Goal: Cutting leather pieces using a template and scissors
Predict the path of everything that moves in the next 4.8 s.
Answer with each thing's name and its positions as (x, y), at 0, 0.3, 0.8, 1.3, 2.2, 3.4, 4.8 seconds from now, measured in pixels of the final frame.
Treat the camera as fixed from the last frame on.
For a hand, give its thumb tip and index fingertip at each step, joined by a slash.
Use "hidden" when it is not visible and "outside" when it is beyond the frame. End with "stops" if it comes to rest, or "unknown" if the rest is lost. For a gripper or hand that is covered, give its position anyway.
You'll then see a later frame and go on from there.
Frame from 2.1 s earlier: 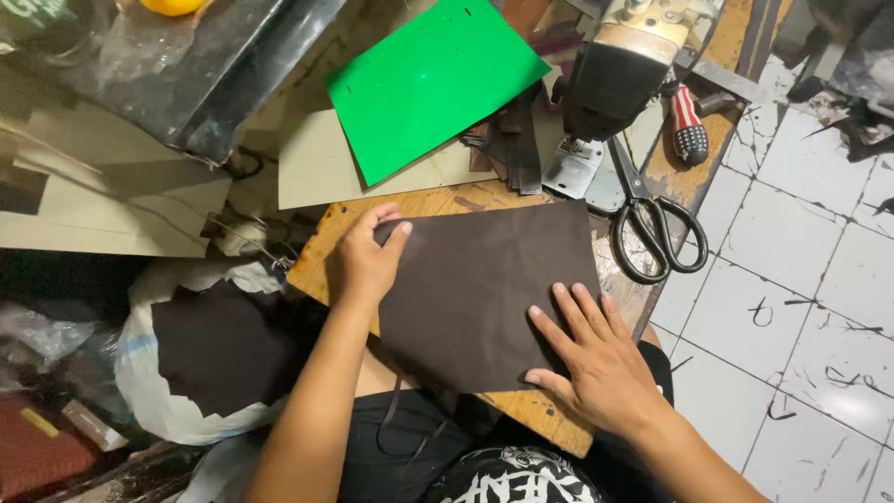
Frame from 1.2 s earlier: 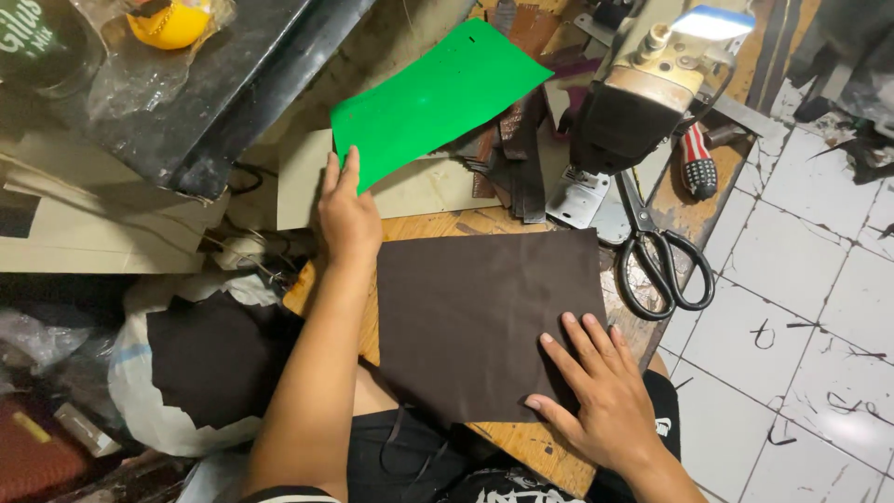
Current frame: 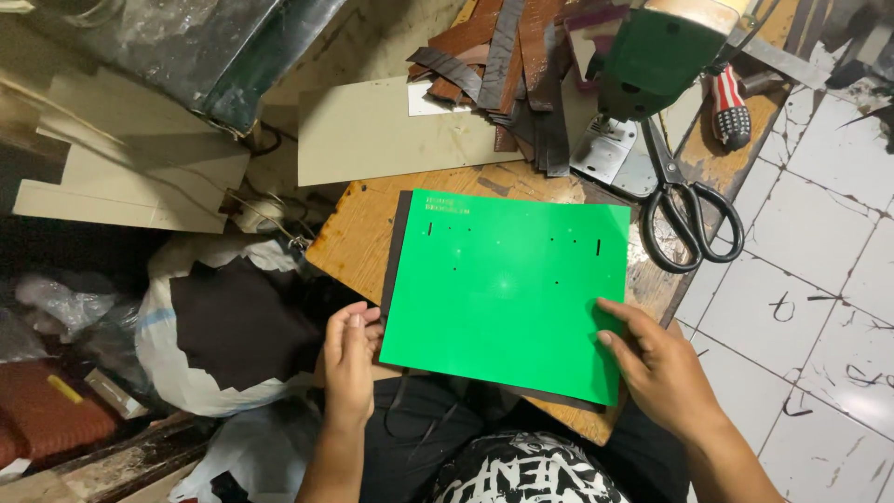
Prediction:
dark brown leather sheet: (397, 245) (393, 251) (617, 253) (396, 270) (401, 249) stops
left hand: (353, 320)/(364, 308) (396, 325)/(385, 315) (395, 333)/(389, 324) (412, 345)/(410, 336) (424, 348)/(418, 339) (424, 344)/(415, 332) (415, 351)/(409, 341)
right hand: (604, 340)/(600, 304) (627, 334)/(639, 295) (599, 349)/(622, 339) (640, 334)/(635, 316) (636, 329)/(643, 310) (630, 335)/(643, 317) (631, 337)/(632, 315)

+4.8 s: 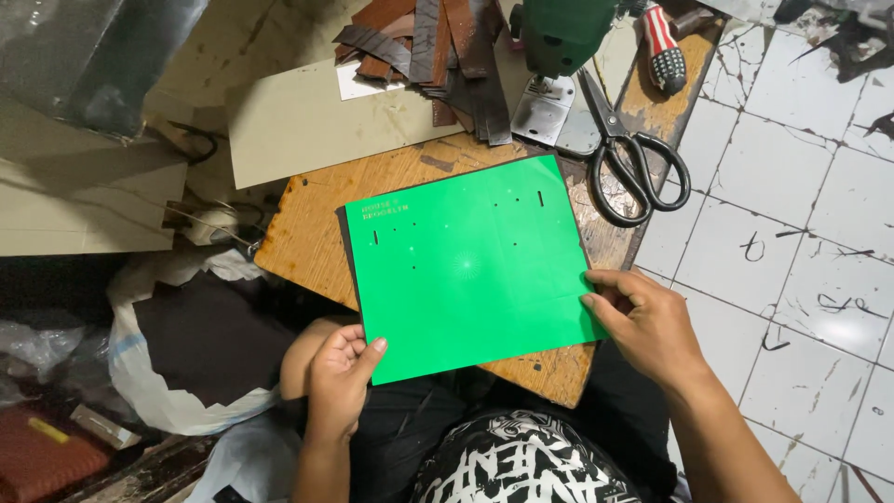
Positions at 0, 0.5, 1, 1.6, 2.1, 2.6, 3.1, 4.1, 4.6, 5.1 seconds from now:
left hand: (381, 343)/(374, 334) (385, 341)/(375, 327) (384, 341)/(376, 333) (384, 343)/(375, 334) (423, 325)/(392, 286) (560, 263)/(543, 197) (550, 269)/(540, 198) (459, 263)/(412, 209) stops
right hand: (589, 299)/(588, 276) (590, 299)/(588, 276) (592, 299)/(590, 277) (586, 301)/(578, 278) (586, 303)/(579, 278) (586, 303)/(579, 278) (559, 252)/(547, 214) (535, 226)/(531, 190) (612, 97)/(613, 75) (596, 70)/(630, 54)

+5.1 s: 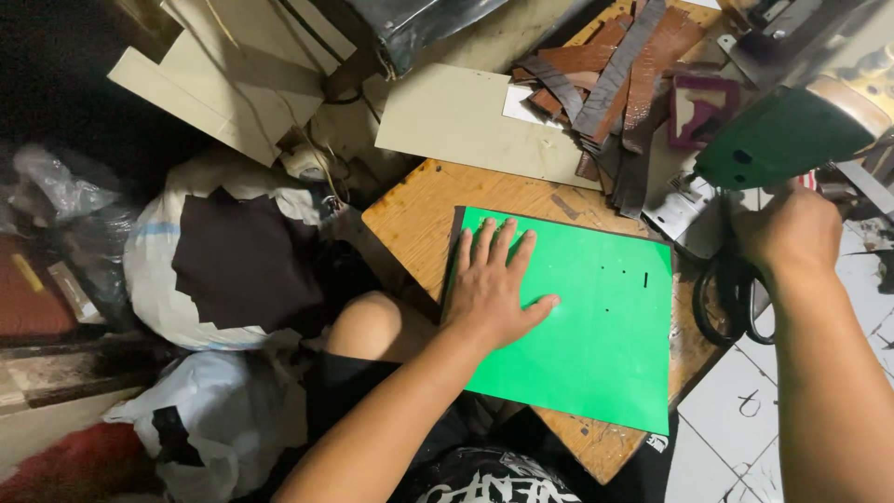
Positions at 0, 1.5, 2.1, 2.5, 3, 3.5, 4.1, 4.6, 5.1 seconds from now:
left hand: (556, 299)/(530, 231) (544, 297)/(518, 230) (546, 300)/(516, 231) (547, 302)/(518, 231) (552, 298)/(517, 228) (547, 301)/(519, 234) (528, 281)/(528, 234) (528, 283)/(529, 236) (554, 296)/(516, 229)
right hand: (733, 192)/(765, 192) (476, 215)/(469, 207) (472, 211)/(469, 209) (473, 210)/(469, 207) (457, 253)/(466, 252) (474, 202)/(469, 197) (441, 297)/(435, 289) (451, 275)/(443, 266) (476, 207)/(474, 196)

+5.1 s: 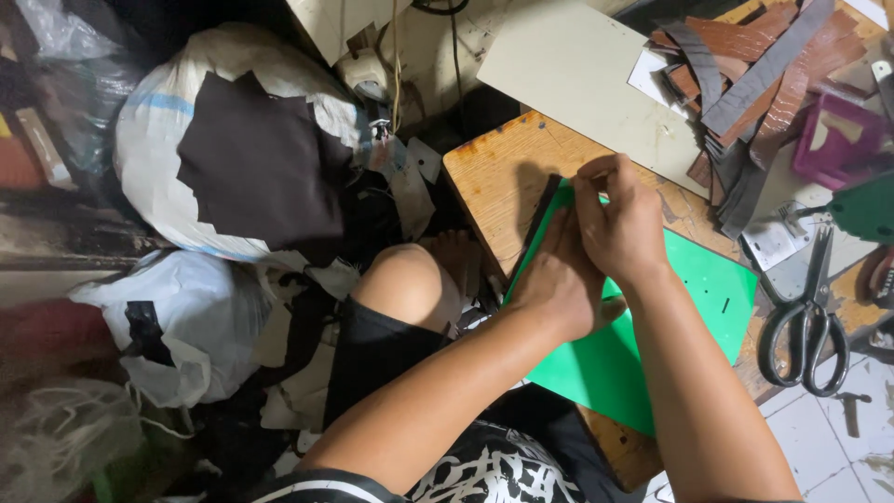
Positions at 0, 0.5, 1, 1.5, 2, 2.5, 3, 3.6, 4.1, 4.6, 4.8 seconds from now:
green template sheet: (645, 305) (645, 305) (645, 305) (645, 305) (645, 305) (645, 305) (645, 305) (625, 314) (620, 309) (614, 312) (613, 311)
left hand: (638, 303)/(614, 220) (635, 303)/(626, 225) (633, 309)/(631, 239) (708, 347)/(743, 313) (724, 370)/(753, 308) (722, 373)/(754, 307) (642, 301)/(641, 262) (468, 281)/(494, 309) (490, 321)/(491, 317) (471, 320)/(469, 311) (468, 321)/(464, 312)
right hand: (580, 185)/(584, 172) (746, 312)/(723, 293) (696, 388)/(708, 362) (700, 392)/(711, 366) (868, 385)/(827, 377) (820, 393)/(803, 372) (695, 405)/(707, 380) (694, 402)/(710, 378) (702, 398)/(713, 379) (710, 421)/(729, 383) (709, 420)/(728, 382)

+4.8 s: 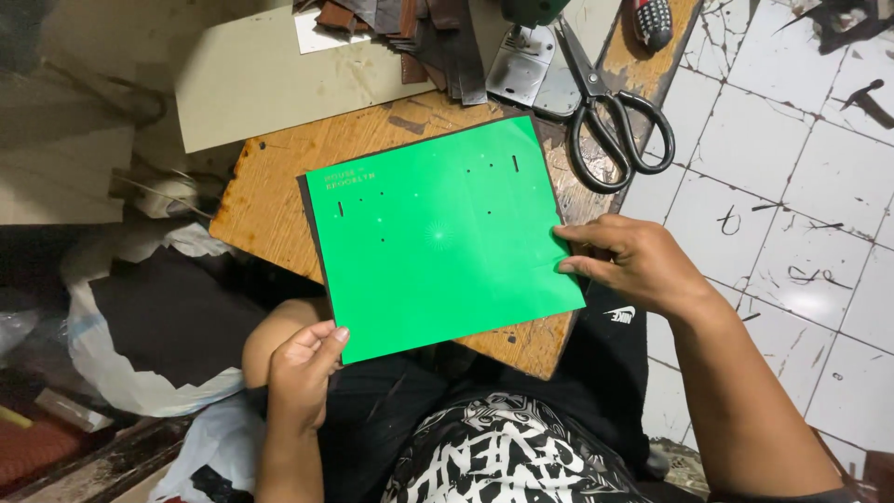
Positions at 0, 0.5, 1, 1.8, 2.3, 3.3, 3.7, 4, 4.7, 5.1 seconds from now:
thin metal marking tool: hidden hidden hidden hidden hidden hidden (549, 115) (540, 110) (551, 148) (561, 174)
left hand: (344, 333)/(341, 327) (342, 335)/(339, 327) (350, 332)/(347, 328) (353, 332)/(351, 325) (328, 315)/(287, 290) (542, 217)/(527, 142) (544, 213)/(527, 136) (544, 214)/(528, 135) stops
right hand: (564, 273)/(556, 229) (564, 272)/(556, 229) (567, 274)/(558, 236) (568, 272)/(559, 233) (565, 274)/(555, 236) (607, 166)/(586, 165) (569, 111)/(560, 103) (554, 110)/(548, 102) (561, 142)/(554, 138) (568, 169)/(562, 166)

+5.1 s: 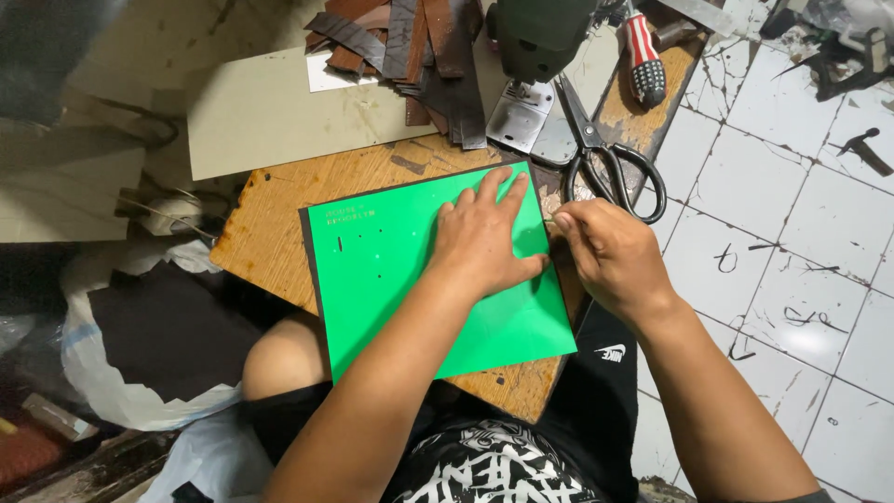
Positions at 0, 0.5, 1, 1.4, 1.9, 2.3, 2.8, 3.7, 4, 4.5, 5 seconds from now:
green template sheet: (439, 272) (439, 272) (439, 272) (439, 272) (439, 272) (439, 272) (439, 272) (445, 305) (353, 258) (330, 72) (362, 55)
thin metal marking tool: (552, 221) (558, 254) (565, 277) (567, 283) (573, 310) (579, 324) hidden hidden hidden hidden hidden
left hand: (538, 261)/(521, 179) (546, 275)/(519, 178) (547, 284)/(515, 183) (552, 296)/(517, 187) (553, 303)/(515, 188) (548, 305)/(520, 218) (549, 308)/(519, 234) (354, 359)/(345, 345) (246, 349)/(244, 322) (317, 167)/(302, 154) (330, 229)/(319, 201)
right hand: (558, 216)/(553, 214) (563, 253)/(557, 249) (577, 283)/(569, 283) (573, 289)/(567, 291) (582, 315)/(573, 312) (585, 328)/(579, 327) (564, 330)/(566, 312) (577, 333)/(575, 302) (620, 326)/(604, 290) (628, 314)/(634, 270) (552, 160)/(563, 143)

